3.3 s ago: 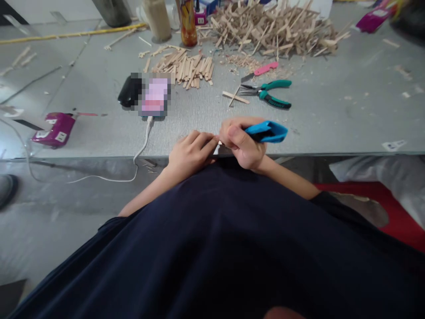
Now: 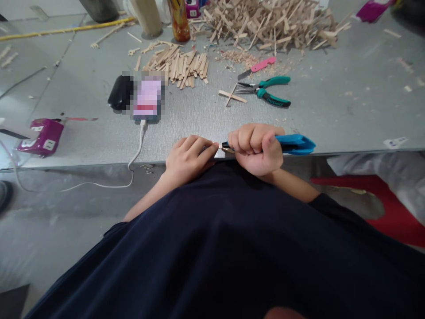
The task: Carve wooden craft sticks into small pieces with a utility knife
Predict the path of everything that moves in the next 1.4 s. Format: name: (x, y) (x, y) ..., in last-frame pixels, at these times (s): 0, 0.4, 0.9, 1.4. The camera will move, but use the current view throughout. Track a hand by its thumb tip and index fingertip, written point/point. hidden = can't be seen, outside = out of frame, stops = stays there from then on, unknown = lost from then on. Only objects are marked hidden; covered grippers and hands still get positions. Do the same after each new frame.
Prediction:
right hand: (290, 129)/(255, 152) (284, 129)/(256, 153) (248, 123)/(251, 153) (285, 117)/(255, 149)

